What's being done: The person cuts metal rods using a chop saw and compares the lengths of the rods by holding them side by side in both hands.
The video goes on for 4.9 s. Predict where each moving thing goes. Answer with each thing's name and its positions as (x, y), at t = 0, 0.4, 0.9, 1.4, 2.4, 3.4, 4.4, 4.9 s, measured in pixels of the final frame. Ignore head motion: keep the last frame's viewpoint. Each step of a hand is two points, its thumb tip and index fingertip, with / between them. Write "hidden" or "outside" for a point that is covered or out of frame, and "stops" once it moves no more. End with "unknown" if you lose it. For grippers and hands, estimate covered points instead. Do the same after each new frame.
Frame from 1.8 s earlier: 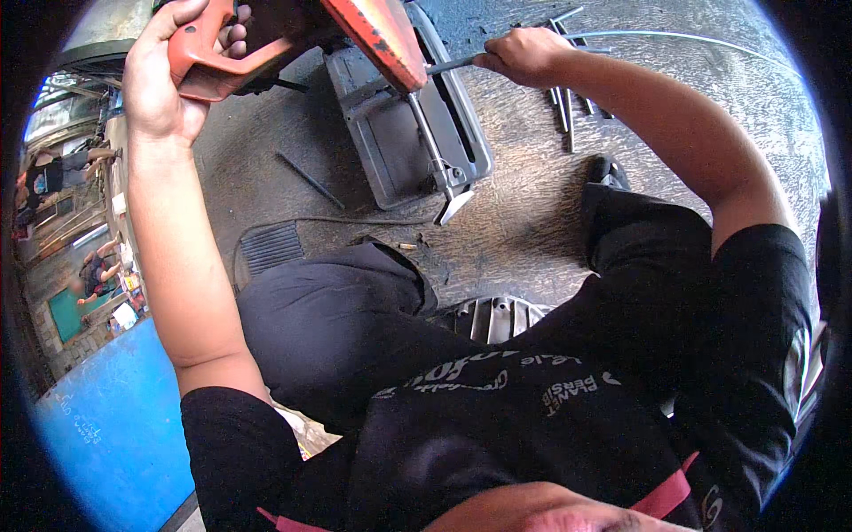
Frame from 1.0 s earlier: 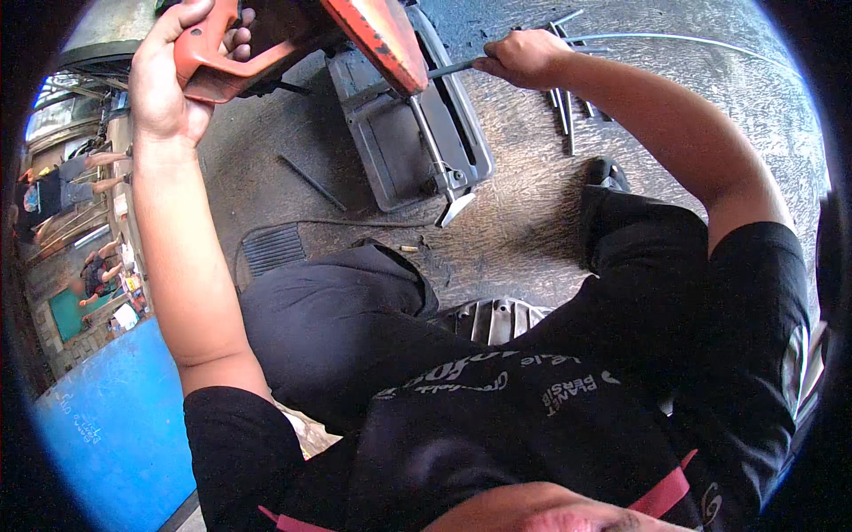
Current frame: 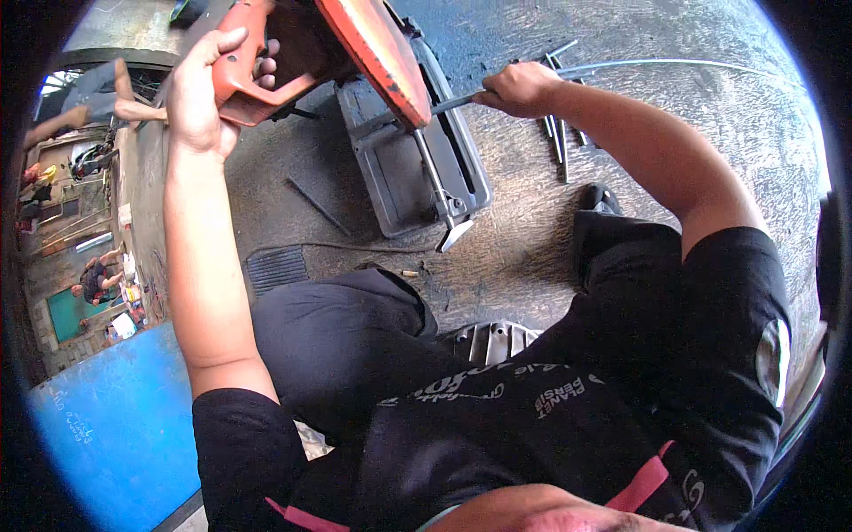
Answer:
short gray metal rod: (506, 88) (505, 83) (504, 83) (541, 56) (294, 149) (303, 143) stops
orange chop saw head: (326, 51) (322, 45) (322, 48) (326, 44) (234, 115) stops
left hand: (234, 32)/(259, 27) (234, 33)/(259, 27) (231, 33)/(263, 27) (245, 22)/(269, 20) (278, 150)/(290, 130) (298, 150)/(281, 129) (306, 140)/(285, 127) (301, 119)/(288, 107)
right hand: (477, 98)/(501, 93) (475, 93)/(496, 89) (473, 92)/(496, 88) (505, 61)/(532, 61) (308, 168)/(290, 142) (334, 198)/(336, 191) (335, 185)/(329, 202) (330, 186)/(334, 160)

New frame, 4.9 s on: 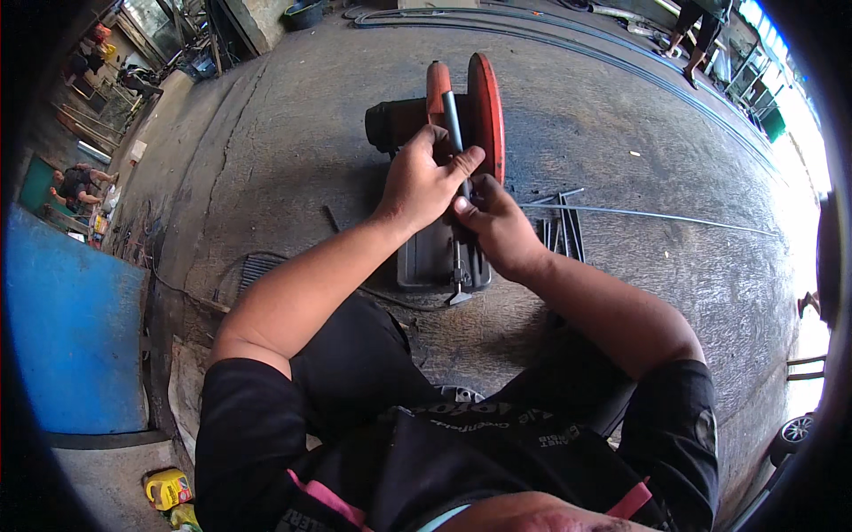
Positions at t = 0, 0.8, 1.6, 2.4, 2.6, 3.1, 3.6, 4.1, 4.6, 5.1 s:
short gray metal rod: (461, 165) (492, 78) (451, 93) (444, 99) (487, 45) (502, 58) (451, 82) (446, 83) (374, 56) (223, 191)
left hand: (477, 153)/(462, 144) (260, 136)/(348, 18) (245, 157)/(305, 39) (241, 160)/(310, 44) (243, 155)/(308, 49) (250, 155)/(309, 50) (234, 168)/(295, 48) (257, 146)/(326, 42) (335, 54)/(345, 56) (203, 180)/(212, 182)
right hand: (459, 197)/(458, 188) (513, 86)/(505, 73) (470, 95)/(468, 90) (466, 102)/(462, 92) (496, 63)/(493, 55) (557, 40)/(536, 43) (499, 70)/(483, 64) (494, 75)/(478, 59) (417, 44)/(391, 68) (251, 184)/(247, 204)

